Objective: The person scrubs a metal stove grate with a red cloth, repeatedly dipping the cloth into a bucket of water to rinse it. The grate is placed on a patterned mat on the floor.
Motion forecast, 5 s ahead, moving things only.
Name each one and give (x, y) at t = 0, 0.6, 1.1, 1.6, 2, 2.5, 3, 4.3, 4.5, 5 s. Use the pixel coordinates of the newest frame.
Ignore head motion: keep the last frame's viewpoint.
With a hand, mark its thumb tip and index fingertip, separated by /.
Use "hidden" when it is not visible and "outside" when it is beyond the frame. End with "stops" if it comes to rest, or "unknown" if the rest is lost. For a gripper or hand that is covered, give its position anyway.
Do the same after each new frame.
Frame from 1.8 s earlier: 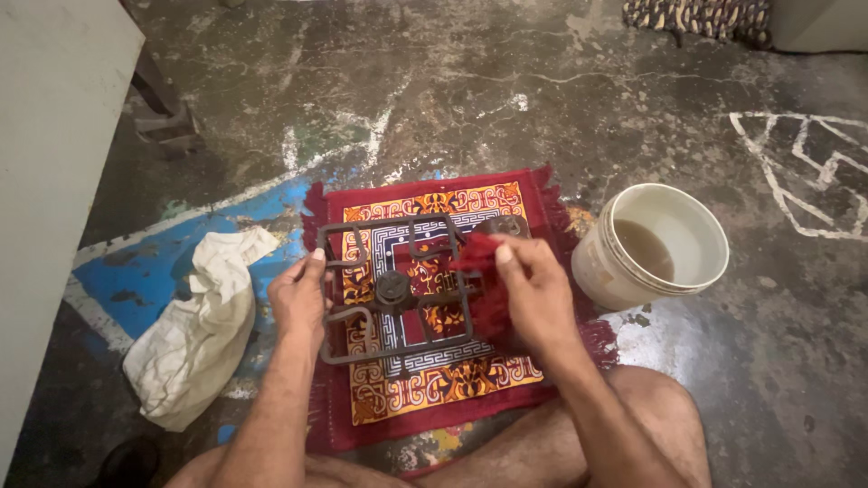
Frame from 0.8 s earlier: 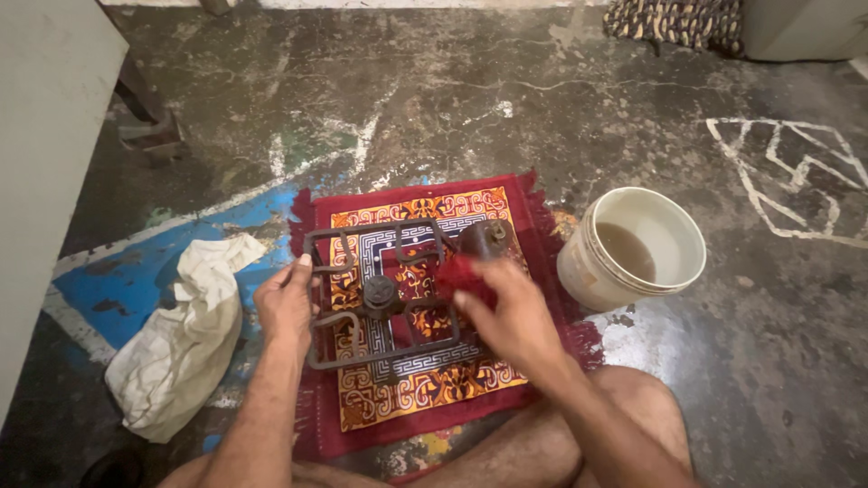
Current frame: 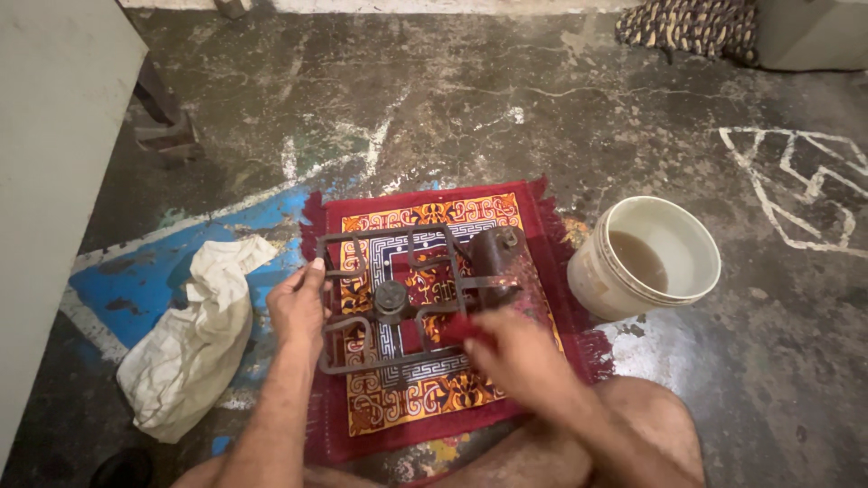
red cloth: (462, 331) (457, 319) (446, 257) (404, 223) (443, 226) (423, 228) (324, 234) (427, 215) (381, 210) (396, 219)
right hand: (471, 344)/(472, 325) (464, 343)/(468, 319) (450, 265)/(456, 249) (412, 223)/(409, 217) (450, 224)/(450, 213) (437, 226)/(428, 216) (338, 231)/(335, 224) (431, 220)/(437, 208) (373, 220)/(377, 211) (401, 221)/(403, 212)

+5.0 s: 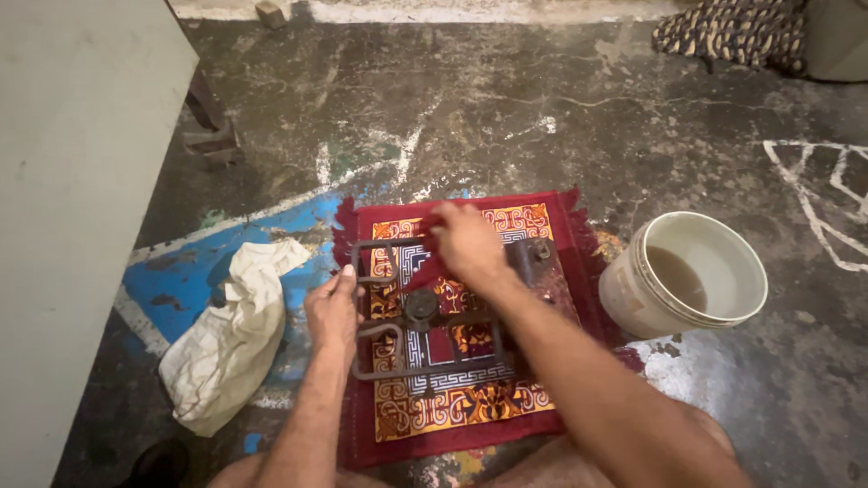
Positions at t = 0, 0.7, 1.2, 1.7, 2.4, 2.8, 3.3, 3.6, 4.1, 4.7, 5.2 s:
red cloth: (430, 228) (416, 227) (455, 237) (462, 232) (453, 233) (346, 241) (490, 231) (341, 238) (458, 234) (480, 281) (484, 314)
right hand: (435, 229)/(437, 220) (421, 229)/(416, 225) (450, 258)/(456, 227) (467, 233)/(459, 221) (453, 235)/(446, 225) (359, 246)/(343, 232) (494, 236)/(485, 227) (351, 244)/(342, 224) (471, 233)/(468, 218) (501, 294)/(488, 274) (494, 333)/(486, 316)

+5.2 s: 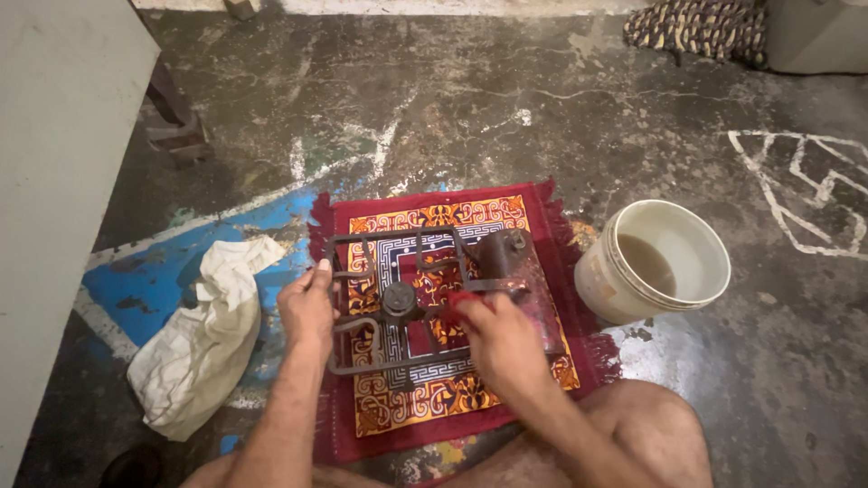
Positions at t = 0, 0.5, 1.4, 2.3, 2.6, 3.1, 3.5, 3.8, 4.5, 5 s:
red cloth: (458, 305) (455, 294) (435, 346) (368, 366) (376, 374) (323, 382) (415, 349) (361, 357) (309, 358) (321, 318)
right hand: (469, 323)/(461, 306) (466, 316)/(466, 301) (453, 372)/(447, 348) (380, 398)/(367, 375) (389, 404)/(373, 379) (336, 398)/(335, 376) (415, 376)/(421, 344) (369, 369)/(365, 348) (318, 367)/(314, 347) (337, 325)/(326, 313)

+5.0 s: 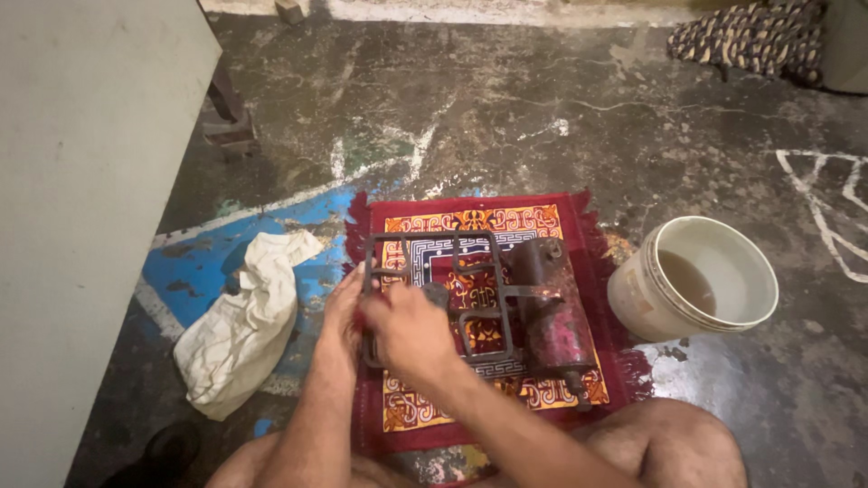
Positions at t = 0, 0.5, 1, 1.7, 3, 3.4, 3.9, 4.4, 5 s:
red cloth: (364, 313) (355, 268) (406, 268) (406, 271) (388, 287) (375, 275) (368, 277) (401, 239) (399, 249)
right hand: (378, 321)/(368, 309) (362, 279)/(361, 261) (408, 269)/(405, 261) (408, 272)/(402, 269) (395, 288)/(390, 277) (387, 275)/(380, 267) (372, 279)/(367, 272) (402, 239)/(400, 228) (400, 251)/(398, 242)

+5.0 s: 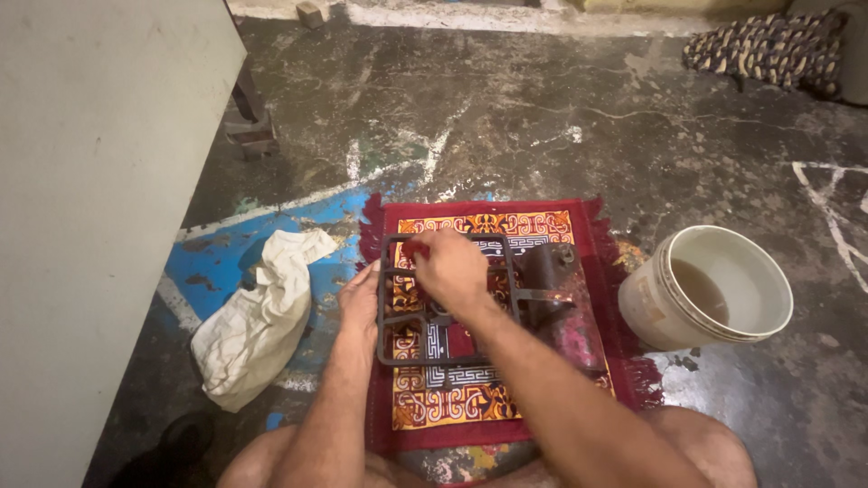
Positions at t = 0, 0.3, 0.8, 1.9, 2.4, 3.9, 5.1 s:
red cloth: (415, 249) (393, 316) (402, 321) (414, 355) (379, 328) (491, 355) (400, 367)
right hand: (416, 251)/(414, 242) (401, 317)/(388, 309) (416, 331)/(407, 317) (424, 359)/(414, 341) (384, 332)/(377, 325) (499, 373)/(502, 344) (415, 398)/(402, 368)

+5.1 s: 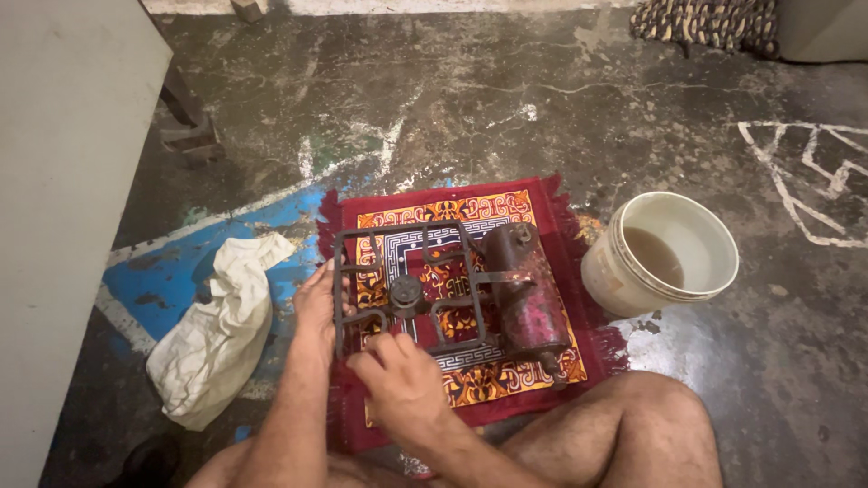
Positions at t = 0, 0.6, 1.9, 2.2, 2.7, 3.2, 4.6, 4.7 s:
red cloth: (355, 366) (376, 366) (462, 296) (455, 256) (457, 311) (457, 310) (464, 329) (459, 298)
right hand: (375, 395)/(357, 366) (381, 387)/(373, 368) (468, 303)/(461, 292) (458, 263)/(457, 249) (467, 318)/(461, 303) (469, 320)/(462, 301) (472, 338)/(467, 319) (468, 303)/(466, 288)

